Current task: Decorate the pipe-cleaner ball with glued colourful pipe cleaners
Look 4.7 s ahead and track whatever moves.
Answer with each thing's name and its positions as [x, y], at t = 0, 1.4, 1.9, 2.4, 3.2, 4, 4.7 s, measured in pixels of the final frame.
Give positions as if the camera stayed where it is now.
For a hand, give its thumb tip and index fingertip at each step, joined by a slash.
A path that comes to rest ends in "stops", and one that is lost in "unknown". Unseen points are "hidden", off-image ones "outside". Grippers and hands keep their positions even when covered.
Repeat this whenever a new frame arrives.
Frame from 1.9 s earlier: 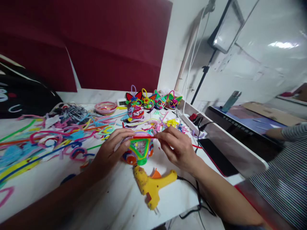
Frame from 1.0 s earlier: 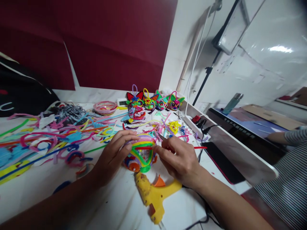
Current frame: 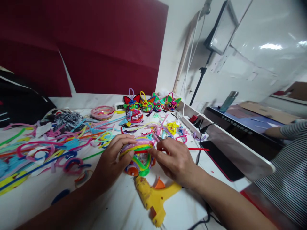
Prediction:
red pipe cleaner: [161, 151] [163, 150] [171, 135] [183, 151] stops
yellow hot glue gun: [153, 199] [153, 199] [153, 199] [152, 199] [161, 200] [156, 195] [158, 196]
left hand: [132, 149]/[136, 145] [131, 149]/[135, 145] [130, 147]/[133, 142] [128, 144]/[129, 136] [129, 155]/[134, 147] [130, 157]/[136, 148] [130, 158]/[136, 149]
right hand: [156, 154]/[151, 155] [152, 152]/[153, 152] [167, 134]/[166, 134] [167, 207]/[150, 187] [165, 213]/[158, 198] [164, 222]/[158, 203] [163, 221]/[161, 203]

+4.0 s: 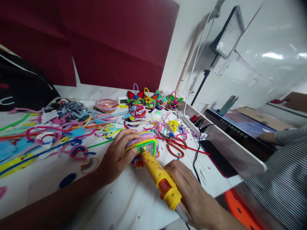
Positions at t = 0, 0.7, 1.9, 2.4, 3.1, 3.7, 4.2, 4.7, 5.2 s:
yellow hot glue gun: [162, 179] [163, 179] [166, 179] [169, 177] [165, 180] [171, 175] [173, 172] [171, 176] [166, 180]
right hand: [169, 199]/[162, 187] [168, 199]/[165, 187] [170, 195]/[168, 186] [172, 189]/[170, 185] [168, 196]/[167, 188] [173, 188]/[172, 183] [175, 186]/[173, 183] [173, 189]/[172, 185] [167, 194]/[167, 189]

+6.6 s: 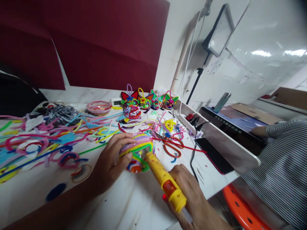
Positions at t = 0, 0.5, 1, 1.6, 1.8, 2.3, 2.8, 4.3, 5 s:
colourful pipe-cleaner ball: [137, 153] [137, 152] [136, 152] [133, 147] [134, 147] [135, 149] [136, 152] stops
red pipe cleaner: [180, 146] [180, 146] [180, 146] [180, 146] [180, 146] [179, 143] [168, 126] [154, 145] [155, 146]
yellow hot glue gun: [166, 181] [156, 188] [159, 193] [159, 176] [156, 176] [157, 180] stops
left hand: [129, 152]/[136, 144] [129, 152]/[136, 144] [129, 150]/[134, 142] [122, 140]/[125, 134] [123, 139]/[126, 134] [124, 143]/[128, 138] [127, 147]/[132, 140] [131, 150]/[135, 144] [130, 151]/[134, 145]
right hand: [167, 194]/[167, 191] [157, 201]/[157, 195] [162, 207]/[160, 185] [164, 189]/[161, 173] [162, 183]/[161, 168] [156, 139]/[155, 138] [166, 126]/[164, 127] [151, 150]/[150, 152] [152, 150]/[151, 151]

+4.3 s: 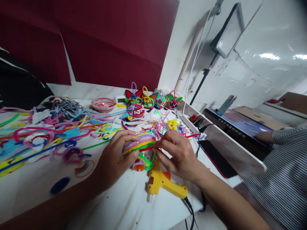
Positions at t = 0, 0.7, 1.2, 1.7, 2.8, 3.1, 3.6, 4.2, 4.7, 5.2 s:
left hand: [135, 148]/[139, 142] [134, 149]/[138, 143] [134, 149]/[138, 143] [134, 149]/[137, 143] [132, 148]/[136, 142] stops
right hand: [155, 149]/[154, 151] [156, 149]/[154, 150] [157, 148]/[158, 148] [156, 148]/[157, 149] [152, 147]/[157, 145] [147, 146]/[156, 139] [149, 146]/[156, 140] stops

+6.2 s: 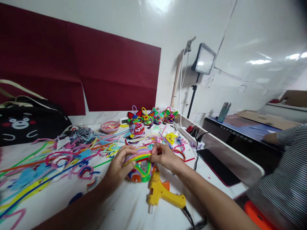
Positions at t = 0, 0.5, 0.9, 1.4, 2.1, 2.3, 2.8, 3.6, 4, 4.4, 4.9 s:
red pipe cleaner: [155, 158] [155, 158] [155, 158] [156, 158] [155, 158] [156, 157] [155, 159] [156, 156] [158, 156] [152, 159] [159, 194]
left hand: [135, 162]/[135, 156] [134, 162]/[135, 156] [135, 162]/[136, 155] [136, 161]/[137, 155] [133, 160]/[136, 148] [137, 155]/[140, 149] [145, 156]/[146, 148] [142, 155]/[144, 148] stops
right hand: [148, 160]/[153, 154] [148, 161]/[153, 155] [148, 161]/[154, 155] [149, 160]/[153, 155] [148, 159]/[153, 154] [147, 159]/[153, 153] [146, 160]/[152, 153] [151, 158]/[152, 155] [153, 157]/[153, 161] [155, 164]/[150, 167] [147, 176]/[146, 179]

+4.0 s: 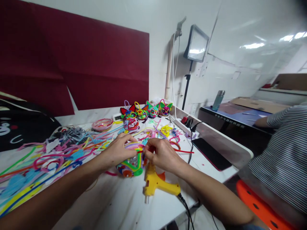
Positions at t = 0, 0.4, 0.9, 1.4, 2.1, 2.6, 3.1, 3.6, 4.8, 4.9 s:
red pipe cleaner: [151, 150] [145, 154] [152, 187] [149, 200] [136, 156] [137, 156] [137, 156] [137, 156] [134, 153] [133, 153]
right hand: [147, 152]/[147, 155] [148, 159]/[143, 162] [141, 171]/[139, 174] [137, 172]/[134, 176] [138, 177]/[131, 170] [138, 174]/[132, 168] [141, 174]/[134, 172] [141, 173]/[134, 171] [137, 170]/[132, 170] [137, 170]/[132, 169]

